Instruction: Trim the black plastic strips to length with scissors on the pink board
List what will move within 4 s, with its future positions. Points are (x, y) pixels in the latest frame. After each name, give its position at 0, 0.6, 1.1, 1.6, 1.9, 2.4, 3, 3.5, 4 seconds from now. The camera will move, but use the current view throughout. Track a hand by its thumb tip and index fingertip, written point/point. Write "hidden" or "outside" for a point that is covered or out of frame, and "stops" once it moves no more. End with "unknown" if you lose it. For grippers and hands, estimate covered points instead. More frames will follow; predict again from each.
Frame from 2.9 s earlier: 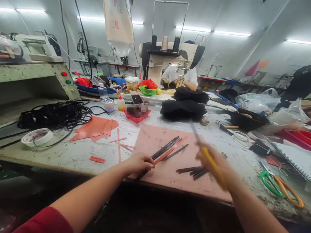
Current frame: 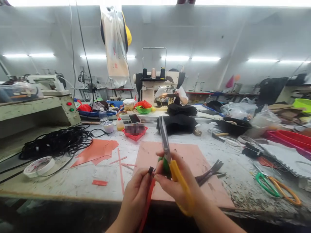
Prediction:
scissors with yellow and green handles: (171, 164) (185, 165) (199, 152) (273, 124) (298, 127) (270, 145) (227, 227) (221, 219) (220, 219)
orange template strip: (148, 201) (165, 199) (174, 175) (211, 159) (227, 157) (228, 163) (220, 161) (224, 161) (226, 166)
long black plastic strip: (150, 172) (165, 177) (172, 175) (210, 159) (226, 157) (192, 185) stops
left hand: (150, 174)/(154, 179) (168, 179)/(171, 188) (175, 185)/(175, 182) (187, 184)/(187, 189) (202, 178)/(196, 183) (208, 180)/(205, 182) (211, 175)/(207, 177) (213, 177)/(208, 180) (211, 178)/(207, 179)
right hand: (157, 179)/(158, 157) (171, 176)/(172, 158) (184, 161)/(187, 146) (242, 130)/(252, 120) (264, 131)/(278, 121) (248, 142)/(257, 140) (223, 231)/(212, 224) (215, 219)/(207, 214) (215, 217)/(207, 218)

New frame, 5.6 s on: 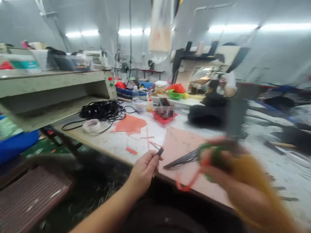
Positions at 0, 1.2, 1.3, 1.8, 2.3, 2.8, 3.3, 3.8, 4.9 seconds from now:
scissors with yellow and green handles: (233, 152) (206, 153) (208, 154) (216, 151) outside outside (247, 167) (199, 196) (192, 198)
orange template strip: (187, 186) (181, 158) (182, 157) (185, 158) (210, 152) (227, 143) (201, 152) (201, 151) (193, 152)
long black plastic strip: (160, 152) (180, 157) (182, 157) (185, 157) (213, 152) (227, 143) (174, 168) (174, 167) (171, 168)
left hand: (159, 156)/(161, 162) (184, 162)/(185, 162) (185, 162)/(186, 162) (190, 164)/(188, 164) unknown
right hand: (197, 165)/(200, 148) (187, 160)/(191, 141) (189, 158)/(192, 140) (196, 154)/(200, 137) (274, 119)/(295, 101) (284, 118)/(304, 104) unknown

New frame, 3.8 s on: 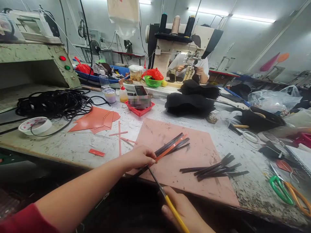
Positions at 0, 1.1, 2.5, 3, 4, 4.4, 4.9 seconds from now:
scissors with yellow and green handles: (167, 199) (161, 201) (132, 163) (138, 156) (205, 165) (220, 172) (304, 146)
orange template strip: (171, 148) (163, 150) (169, 145) (168, 154) (163, 191) (174, 182) (197, 166)
long black plastic strip: (141, 172) (138, 173) (119, 195) (123, 185) (168, 168) (180, 177) (205, 171)
left hand: (156, 163)/(155, 164) (140, 177)/(136, 184) (125, 192)/(120, 201) (126, 185)/(123, 194) (174, 171)/(177, 165) (182, 185)/(181, 180) (200, 190)/(191, 172)
right hand: (161, 206)/(157, 199) (154, 208)/(151, 202) (135, 163)/(129, 160) (138, 155)/(130, 151) (177, 176)/(185, 148) (191, 184)/(197, 153) (239, 149)/(267, 122)

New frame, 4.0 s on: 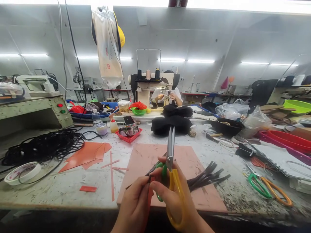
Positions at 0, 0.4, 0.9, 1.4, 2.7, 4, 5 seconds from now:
scissors with yellow and green handles: (171, 172) (177, 172) (203, 146) (293, 118) (267, 168) outside (208, 206)
orange template strip: (148, 202) (154, 191) (169, 174) (208, 158) (214, 169) (214, 169) (219, 177)
long black plastic strip: (149, 181) (156, 184) (169, 175) (210, 158) (188, 193) (190, 194) (160, 186)
left hand: (152, 181)/(158, 178) (159, 191)/(162, 190) (167, 189)/(169, 182) (186, 188)/(188, 187) (203, 186)/(201, 186) (205, 188)/(203, 187) (163, 187)/(157, 201)
right hand: (153, 183)/(159, 162) (160, 185)/(164, 163) (180, 154)/(187, 137) (249, 121)/(266, 106) (248, 163)/(254, 159) outside/(203, 229) (213, 210)/(196, 193)

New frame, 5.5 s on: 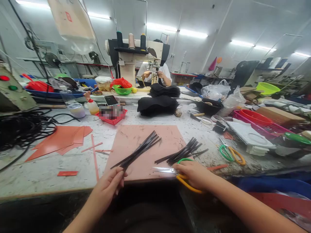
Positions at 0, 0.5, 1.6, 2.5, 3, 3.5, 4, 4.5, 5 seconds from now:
scissors with yellow and green handles: (179, 174) (176, 177) (132, 162) (186, 118) (188, 104) (173, 133) (146, 201) (145, 200) (145, 199)
orange template strip: (214, 168) hidden (114, 180) (141, 158) (150, 143) (142, 154) (145, 152) (145, 151) (143, 161)
long black plastic strip: (124, 168) (115, 177) (112, 178) (137, 160) (146, 144) (117, 185) (119, 184) (118, 184) (119, 179)
left hand: (126, 170)/(126, 178) (116, 179)/(117, 188) (116, 181)/(122, 180) (112, 199)/(123, 192) (125, 178)/(124, 180) (127, 174)/(127, 173) (130, 170)/(129, 170) (130, 170)/(129, 170) (120, 182)/(118, 189)
right hand: (184, 175)/(173, 169) (176, 179)/(167, 171) (112, 181)/(121, 153) (164, 125)/(173, 110) (171, 111)/(178, 100) (164, 136)/(169, 130) (140, 211)/(141, 207) (138, 210)/(139, 207) (138, 208)/(137, 204)

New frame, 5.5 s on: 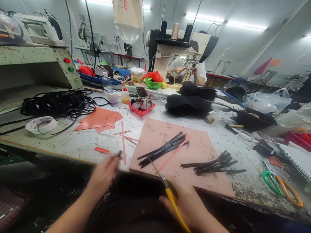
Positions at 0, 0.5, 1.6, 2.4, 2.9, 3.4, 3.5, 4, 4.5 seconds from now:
scissors with yellow and green handles: (168, 190) (154, 181) (191, 164) outside outside outside outside (280, 47) outside
orange template strip: (172, 157) (177, 154) (160, 175) (216, 145) (247, 151) (249, 146) (238, 142) (179, 106) (202, 128)
long black plastic strip: (120, 154) (85, 132) (165, 171) (226, 146) (258, 151) (260, 145) (258, 141) (141, 189) (211, 128)
left hand: (121, 155)/(120, 159) (100, 140)/(100, 148) (166, 182)/(169, 177) (203, 178)/(195, 172) (224, 171)/(218, 172) (243, 163)/(234, 158) (267, 149)/(252, 148) (175, 137)/(166, 139) (176, 159)/(173, 166)
right hand: (163, 193)/(159, 181) (156, 184)/(148, 174) (170, 174)/(175, 151) (289, 108)/(310, 98) outside outside outside (236, 58)/(263, 29) (271, 84)/(294, 67)

